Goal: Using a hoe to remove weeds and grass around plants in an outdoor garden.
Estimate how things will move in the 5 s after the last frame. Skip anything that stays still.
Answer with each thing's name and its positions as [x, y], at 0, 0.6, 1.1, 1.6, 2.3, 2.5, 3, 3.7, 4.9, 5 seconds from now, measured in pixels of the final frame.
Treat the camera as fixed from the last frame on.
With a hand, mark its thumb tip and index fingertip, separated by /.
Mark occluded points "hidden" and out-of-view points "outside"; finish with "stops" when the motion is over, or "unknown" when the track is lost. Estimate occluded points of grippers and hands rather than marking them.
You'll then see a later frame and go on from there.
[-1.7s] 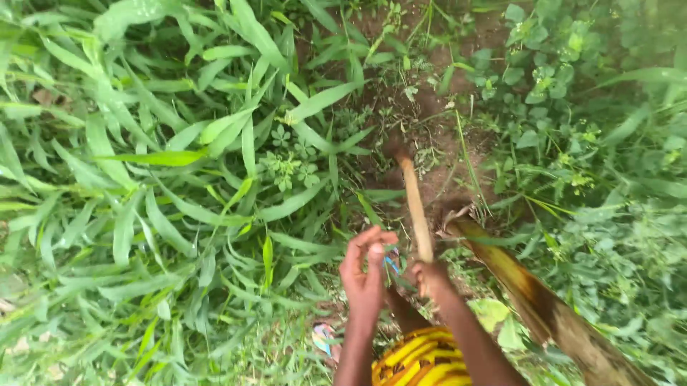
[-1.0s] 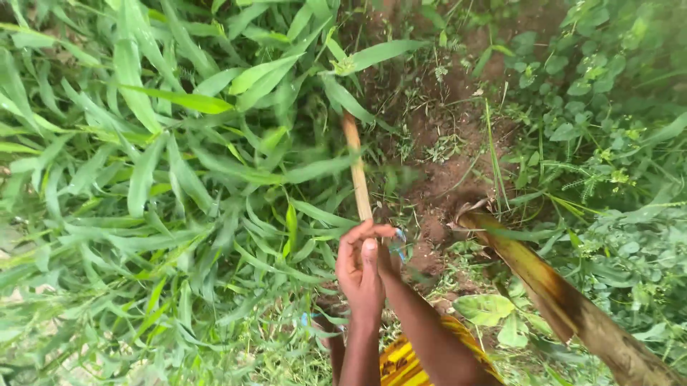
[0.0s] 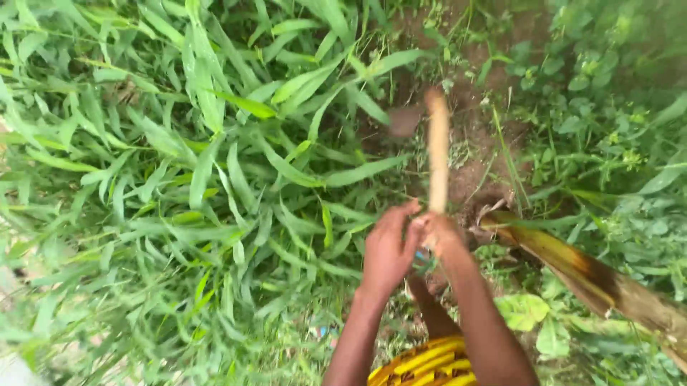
hoe with wooden handle: [438, 150] [495, 84] [366, 174] [411, 114] [411, 87] [350, 191] [436, 91] [410, 92] [403, 156] [408, 105]
bunch of tall green grass: hidden [262, 216] [302, 230] [300, 229] [306, 224] [304, 232] [313, 224] [309, 227] [316, 232] [318, 230]
left hand: [419, 218]/[413, 200] [283, 239]/[276, 229] [298, 252]/[295, 249] [303, 252]/[299, 250] [310, 252]/[303, 246] [313, 233]/[310, 232] [313, 249]/[311, 247] [307, 252]/[304, 248] [308, 254]/[292, 234] [314, 258]/[294, 238]
right hand: [429, 205]/[423, 205] [454, 145]/[463, 146] [361, 236]/[360, 237] [377, 183]/[381, 182] [372, 187]/[380, 187] [372, 228]/[372, 228] [373, 179]/[376, 181] [374, 172]/[378, 172] [404, 238]/[405, 238] [398, 198]/[400, 201]

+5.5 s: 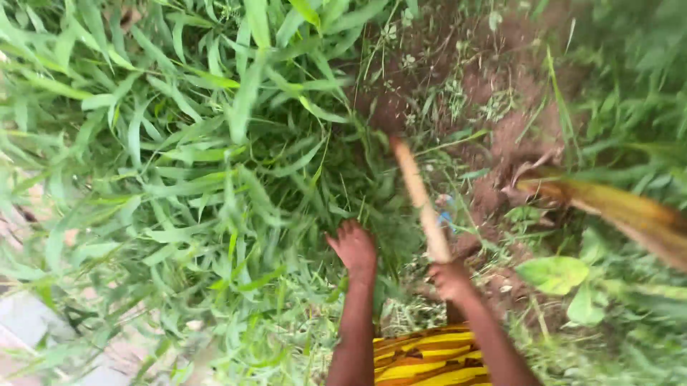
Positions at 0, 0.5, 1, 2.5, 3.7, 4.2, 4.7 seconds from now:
hoe with wooden handle: [415, 188] [463, 100] [446, 125] [450, 239] [397, 195] [485, 78] [407, 162]
bunch of tall green grass: [363, 209] [394, 239] [421, 256] hidden hidden hidden hidden
left hand: [359, 239]/[353, 231] [426, 294]/[417, 268] [459, 299]/[453, 299] [403, 281]/[384, 266] [399, 286]/[376, 268] [398, 286]/[375, 265] [389, 280]/[370, 264]
right hand: [441, 267]/[440, 270] [449, 180]/[453, 183] [476, 227]/[479, 228] [468, 333]/[472, 334] [423, 258]/[430, 258] [446, 184]/[449, 188] [434, 233]/[436, 237]

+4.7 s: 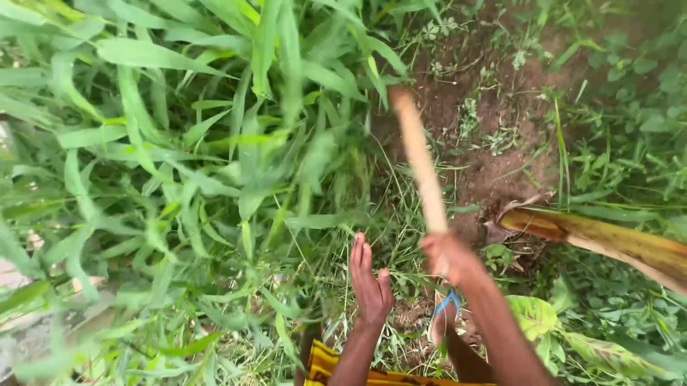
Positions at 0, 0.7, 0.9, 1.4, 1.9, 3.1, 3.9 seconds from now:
hoe with wooden handle: [419, 155] [422, 217] [517, 128] [437, 213] [381, 220] [438, 172] [433, 251]
left hand: [383, 269]/[365, 245] [387, 282]/[367, 256] [392, 283]/[374, 257] [389, 281]/[370, 256] [387, 283]/[368, 258] [380, 290]/[360, 265] [361, 284]/[339, 262]
right hand: [427, 240]/[428, 245] [430, 309]/[428, 314] [462, 223]/[462, 232] [436, 293]/[441, 296] [383, 292]/[371, 288] [435, 285]/[439, 291] [441, 359]/[444, 356]

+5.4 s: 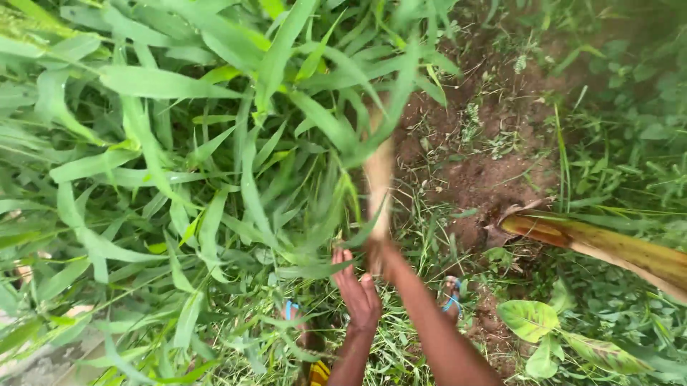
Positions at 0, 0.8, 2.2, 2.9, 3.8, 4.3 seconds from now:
hoe with wooden handle: [379, 166] [392, 172] [377, 133] [422, 117] [395, 146] [384, 149]
left hand: [367, 273]/[348, 248] [372, 276]/[355, 251] [355, 251]/[345, 229] [354, 248]/[345, 232] [347, 245]/[330, 220] [350, 257]/[338, 234]
right hand: [382, 231]/[376, 236] [386, 241]/[387, 247] [358, 200]/[356, 202] [382, 181]/[376, 185] [403, 216]/[406, 219] [372, 225]/[371, 224]

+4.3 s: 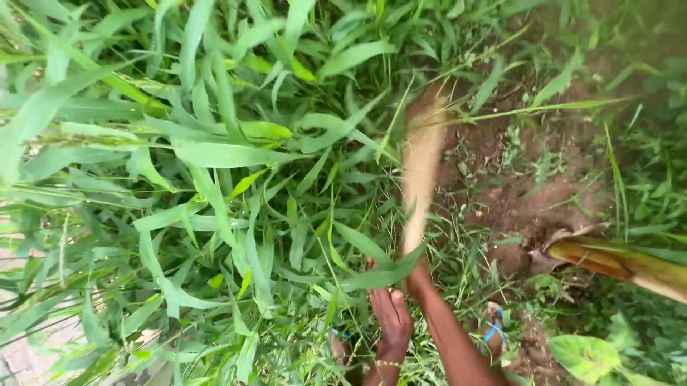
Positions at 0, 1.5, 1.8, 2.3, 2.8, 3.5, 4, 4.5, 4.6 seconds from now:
hoe with wooden handle: [421, 172] [367, 191] [409, 159] [378, 200] [441, 127] [439, 133] [379, 274] [383, 226] [395, 304]
left hand: [394, 289]/[381, 264] [395, 289]/[380, 265] [396, 298]/[381, 267] [403, 315]/[390, 281] [407, 242]/[381, 202] [316, 296]/[294, 273] [326, 293]/[310, 272] [315, 293]/[302, 273] [310, 299]/[297, 277]
right hand: [410, 249]/[408, 247] [392, 241]/[394, 239] [435, 255]/[439, 254] [416, 273]/[421, 274] [430, 225]/[435, 227] [425, 240]/[424, 239] [403, 368]/[406, 371] [414, 328]/[421, 324] outside

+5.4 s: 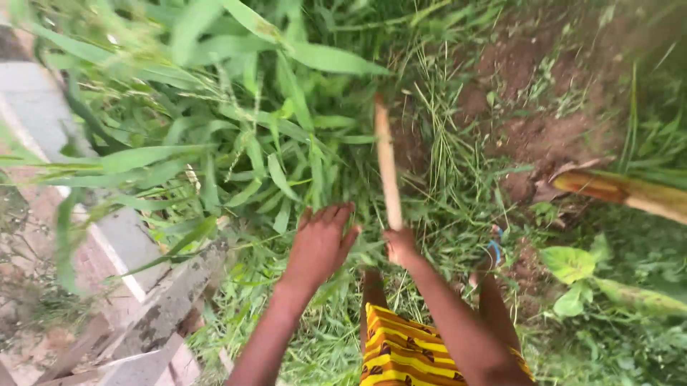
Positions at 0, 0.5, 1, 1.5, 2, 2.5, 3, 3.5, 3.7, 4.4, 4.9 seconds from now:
hoe with wooden handle: [386, 161] [510, 57] [447, 95] [379, 188] [447, 65] [444, 100] [363, 202] [466, 70] [375, 189] [377, 187] [482, 85]
left hand: [354, 227]/[347, 205] [219, 315]/[204, 281] [202, 304]/[186, 283] [185, 282]/[168, 282] [189, 277]/[171, 299] [179, 271]/[156, 291] [172, 282]/[152, 298] [178, 285]/[161, 306] [177, 283]/[158, 305] [176, 287]/[158, 308] [178, 281]/[160, 296]
right hand: [390, 222]/[396, 220] [459, 143]/[455, 147] [456, 186]/[449, 188] [394, 241]/[396, 244] [426, 151]/[422, 153] [441, 191]/[437, 190] [377, 258]/[378, 258] [408, 170]/[409, 174] [379, 255]/[384, 259] [371, 244]/[377, 249] [396, 186]/[399, 192]

